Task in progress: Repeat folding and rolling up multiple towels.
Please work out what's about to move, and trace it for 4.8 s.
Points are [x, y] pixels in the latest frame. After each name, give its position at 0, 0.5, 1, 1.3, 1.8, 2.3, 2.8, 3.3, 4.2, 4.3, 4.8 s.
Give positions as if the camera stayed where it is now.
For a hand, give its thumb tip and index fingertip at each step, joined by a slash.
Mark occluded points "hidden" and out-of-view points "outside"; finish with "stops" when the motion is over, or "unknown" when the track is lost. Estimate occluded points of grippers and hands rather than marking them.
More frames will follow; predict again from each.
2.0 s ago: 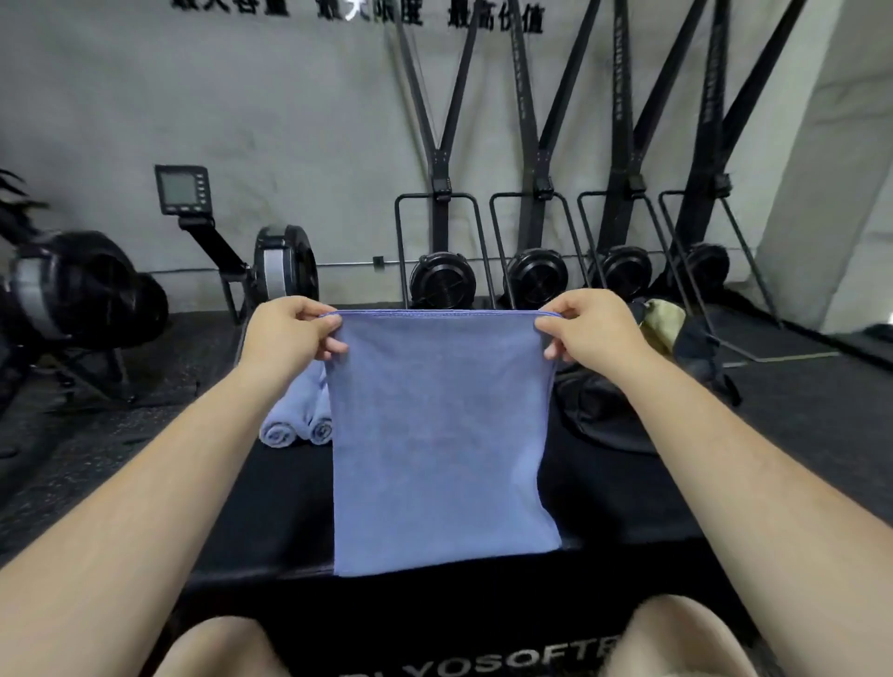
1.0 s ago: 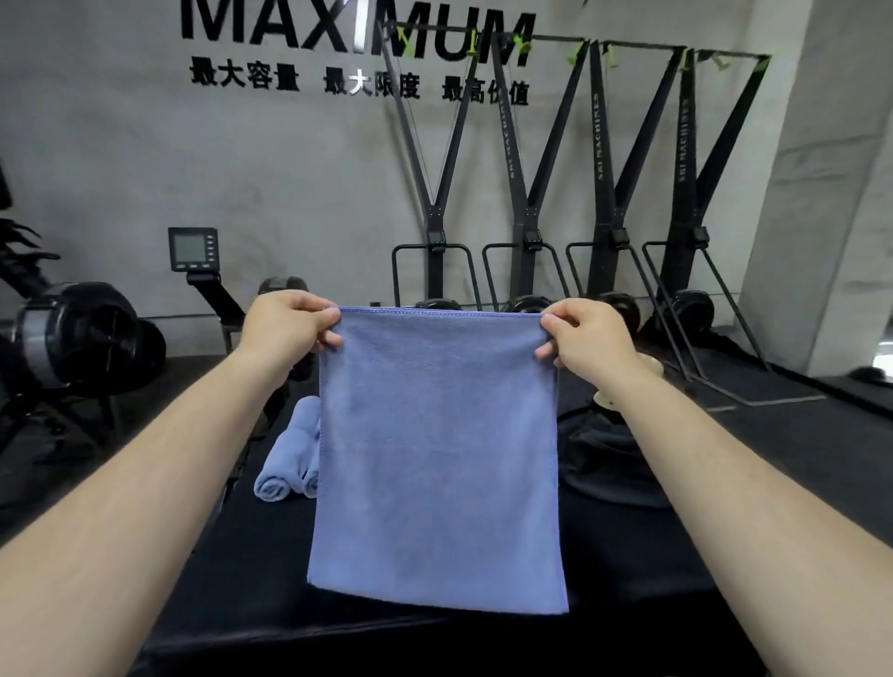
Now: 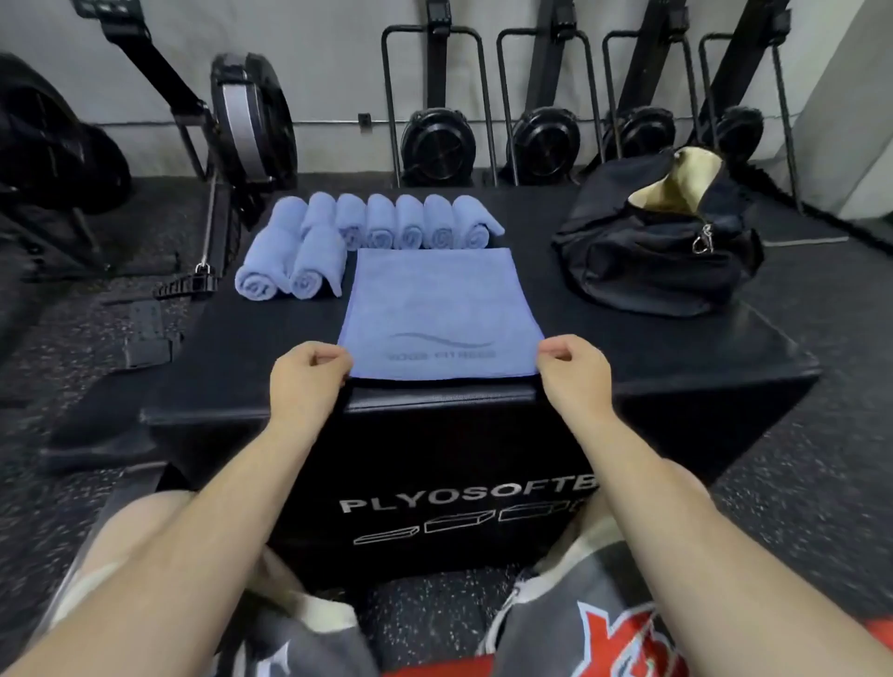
blue towel: [438, 314] [438, 330] [434, 332] [438, 344] [436, 350] [440, 330] [439, 334] [431, 334] [451, 330] [451, 331] [419, 318]
left hand: [348, 363]/[351, 359] [320, 389]/[347, 380] [402, 328]/[385, 307] [421, 287]/[412, 272] [413, 276]/[400, 259] [383, 334]/[374, 312] [343, 377]/[339, 349] [298, 379]/[325, 363] [366, 285]/[374, 289] [363, 282]/[370, 289] [345, 241]/[348, 244]
right hand: [546, 359]/[535, 350] [549, 378]/[536, 377] [461, 331]/[470, 312] [442, 286]/[446, 271] [455, 278]/[470, 262] [419, 343]/[437, 315] [357, 398]/[360, 366] [343, 415]/[344, 410] [382, 363]/[368, 352] [374, 361]/[368, 350] [363, 327]/[358, 322]

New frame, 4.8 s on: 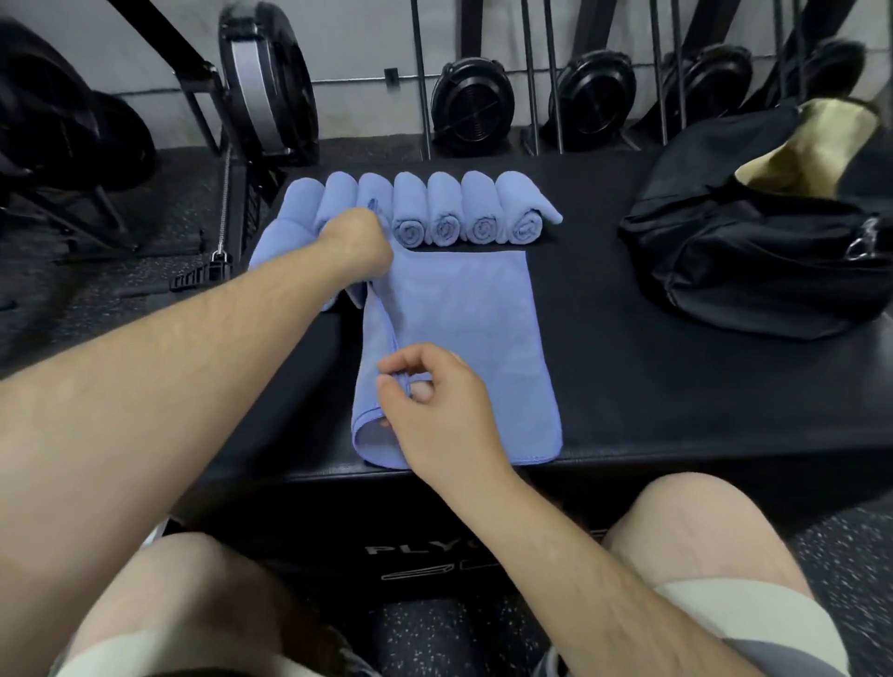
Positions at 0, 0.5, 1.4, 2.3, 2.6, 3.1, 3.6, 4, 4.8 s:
blue towel: [458, 349] [479, 366] [492, 369] [484, 353] [476, 362] [478, 361] [488, 355] [489, 368] [488, 366]
left hand: [365, 244]/[369, 245] [487, 271]/[489, 278] [525, 285]/[533, 284] [517, 293]/[513, 271] [523, 275]/[518, 252] [498, 308]/[504, 286] [492, 413]/[491, 370] [427, 477]/[451, 442] [429, 436]/[446, 435]
right hand: [386, 376]/[380, 373] [522, 414]/[522, 415] [551, 415]/[552, 421] [458, 388]/[481, 348] [478, 368]/[494, 348] [486, 370]/[494, 331] [511, 447]/[500, 402] [552, 463]/[532, 445] [549, 434]/[534, 432]

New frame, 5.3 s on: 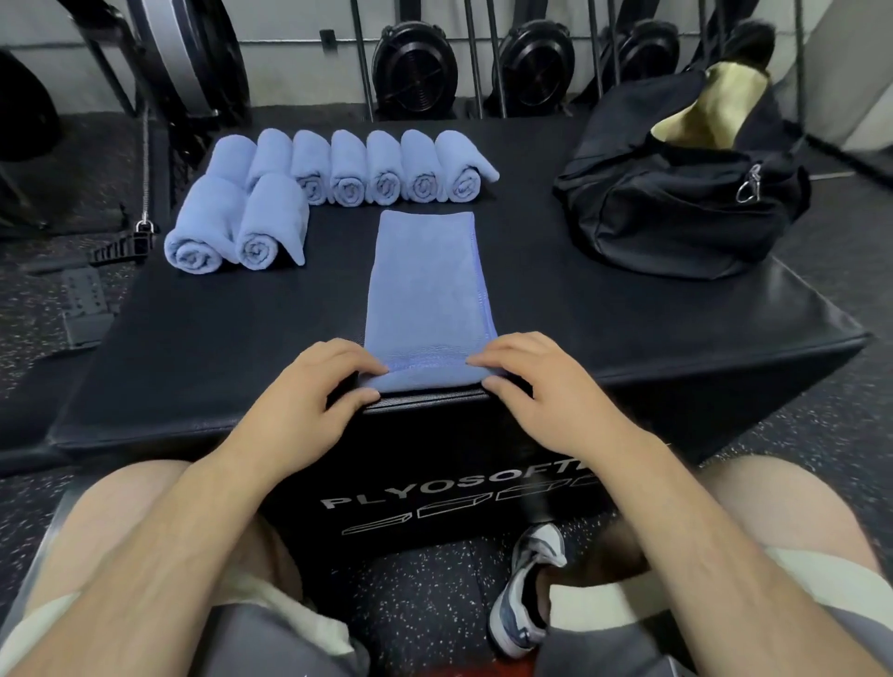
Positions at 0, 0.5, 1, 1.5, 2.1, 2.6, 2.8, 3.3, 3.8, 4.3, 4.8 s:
blue towel: [430, 304] [431, 308] [432, 305] [436, 315] [441, 341] [445, 334] [450, 349] [450, 333] [453, 308] [447, 285] [428, 263]
left hand: [372, 390]/[387, 374] [369, 365]/[382, 364] [373, 372]/[389, 355] [380, 337]/[386, 340] [389, 360]/[373, 387] [413, 385]/[406, 339] [408, 367]/[408, 357] [438, 355]/[421, 319] [429, 278]/[434, 275] [448, 309]/[446, 258] [404, 254]/[387, 244]
right hand: [489, 377]/[471, 358] [488, 365]/[476, 359] [493, 371]/[475, 346] [494, 348]/[481, 343] [507, 357]/[509, 373] [472, 391]/[470, 343] [472, 373]/[483, 364] [466, 363]/[480, 327] [470, 294]/[474, 301] [440, 313]/[446, 256] [445, 248]/[467, 240]

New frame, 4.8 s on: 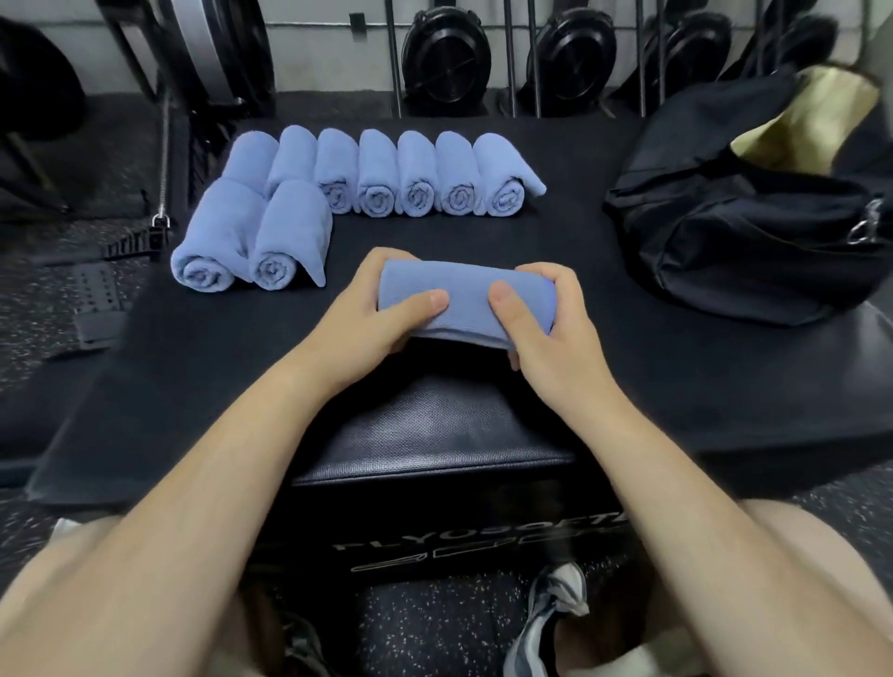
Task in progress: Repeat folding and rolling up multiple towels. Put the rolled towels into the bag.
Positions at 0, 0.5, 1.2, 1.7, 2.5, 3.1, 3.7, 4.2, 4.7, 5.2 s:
blue towel: [467, 300] [461, 267] [400, 223] [383, 239] [390, 242] stops
black duffel bag with tan lining: [756, 198] [756, 198] [756, 198] [756, 198] [756, 198] [756, 194] [743, 225] [761, 266] [709, 317] [703, 307]
left hand: [443, 295]/[422, 277] [398, 242]/[414, 261] [411, 278]/[374, 234] [385, 294]/[364, 255] [496, 231]/[517, 230] [770, 187]/[825, 162] [731, 265]/[724, 268] [762, 326]/[736, 346] [698, 240]/[723, 219] [659, 162]/[663, 140]
right hand: [492, 291]/[517, 277] [517, 253]/[504, 262] [394, 228]/[414, 220] [367, 271]/[399, 242] [518, 224]/[502, 232] [792, 229]/[825, 188] [770, 290]/[767, 247] [823, 322]/[764, 297] [740, 290]/[749, 272] outside

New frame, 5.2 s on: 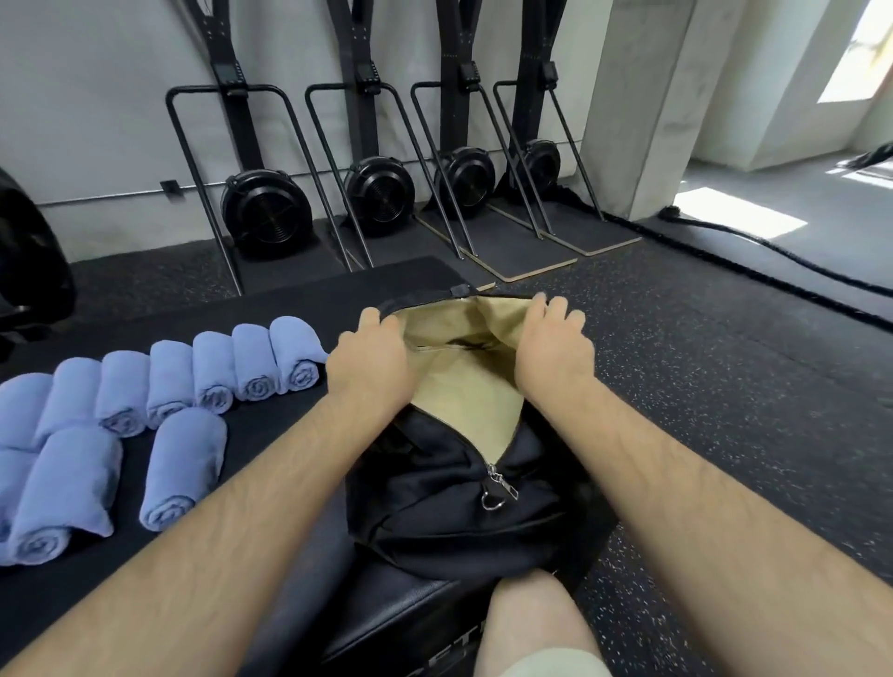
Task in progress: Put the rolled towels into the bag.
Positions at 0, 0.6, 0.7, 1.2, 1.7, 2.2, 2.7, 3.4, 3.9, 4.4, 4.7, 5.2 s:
blue towel: [183, 466] [183, 466] [183, 466] [183, 466] [183, 466] [183, 466] [177, 446] [210, 445] [361, 375] [425, 359] [409, 378] [416, 358]
black duffel bag with tan lining: [467, 433] [465, 432] [466, 431] [465, 424] [463, 427] [462, 439] [462, 439] [462, 439] [462, 439] [459, 442] [452, 438] [448, 439]
left hand: [383, 355]/[386, 334] [370, 353]/[377, 333] [372, 349]/[377, 326] [335, 339]/[358, 319] [356, 335]/[365, 317] [351, 347]/[359, 370] [176, 469]/[177, 455] [146, 502]/[167, 424] [350, 394]/[353, 363] [390, 400]/[410, 378] [381, 421]/[403, 405] [339, 454]/[364, 437]
right hand: [539, 336]/[547, 299] [529, 336]/[526, 310] [534, 335]/[528, 300] [559, 336]/[544, 298] [534, 345]/[528, 324] [385, 342]/[399, 369] [188, 459]/[202, 462] [198, 468]/[198, 418] [368, 420]/[364, 357] [451, 383]/[441, 343] [424, 394]/[419, 364] [425, 373]/[419, 340]

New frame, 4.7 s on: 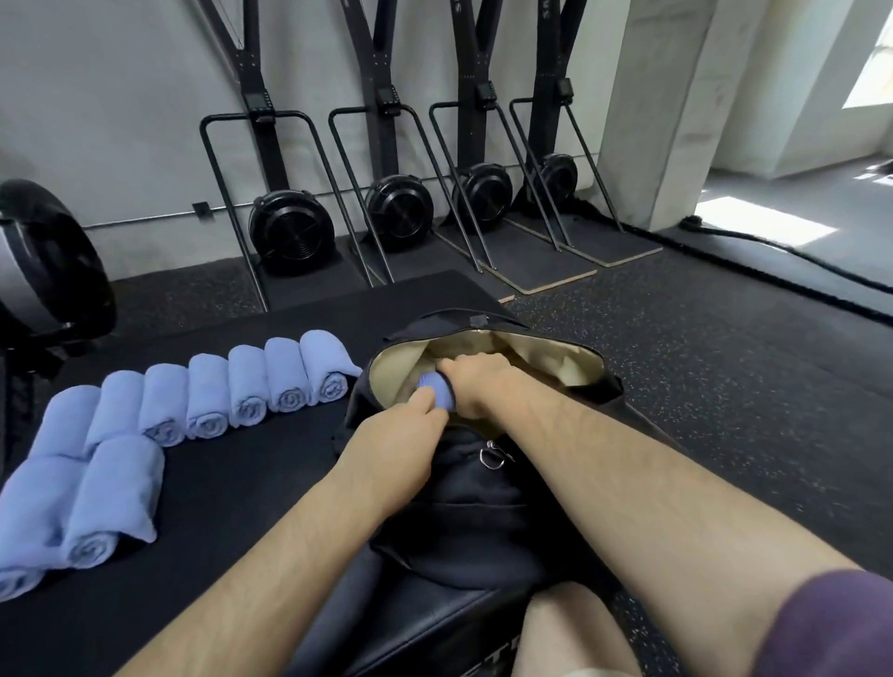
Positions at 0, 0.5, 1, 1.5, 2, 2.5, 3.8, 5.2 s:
blue towel: [437, 389] [442, 370] [436, 354] [443, 367] [443, 367] [443, 367] hidden hidden
black duffel bag with tan lining: [481, 449] [477, 451] [476, 449] [483, 442] [504, 420] [504, 420] [504, 420] [485, 447]
rolled blue towel: [31, 523] [31, 523] [31, 523] [31, 523] [31, 523] [53, 504] [375, 406] [441, 377]
left hand: [413, 432]/[434, 416] [372, 464]/[397, 448] [377, 450]/[398, 437] [400, 415]/[417, 409] [191, 441]/[210, 458] [60, 561]/[47, 533] [352, 436]/[349, 413] [370, 465]/[392, 442]
right hand: [452, 405]/[446, 375] [452, 384]/[445, 352] [452, 365]/[454, 336] [458, 364]/[461, 363] [213, 426]/[238, 451] [55, 525]/[98, 487] [377, 432]/[380, 379] [454, 373]/[448, 351]

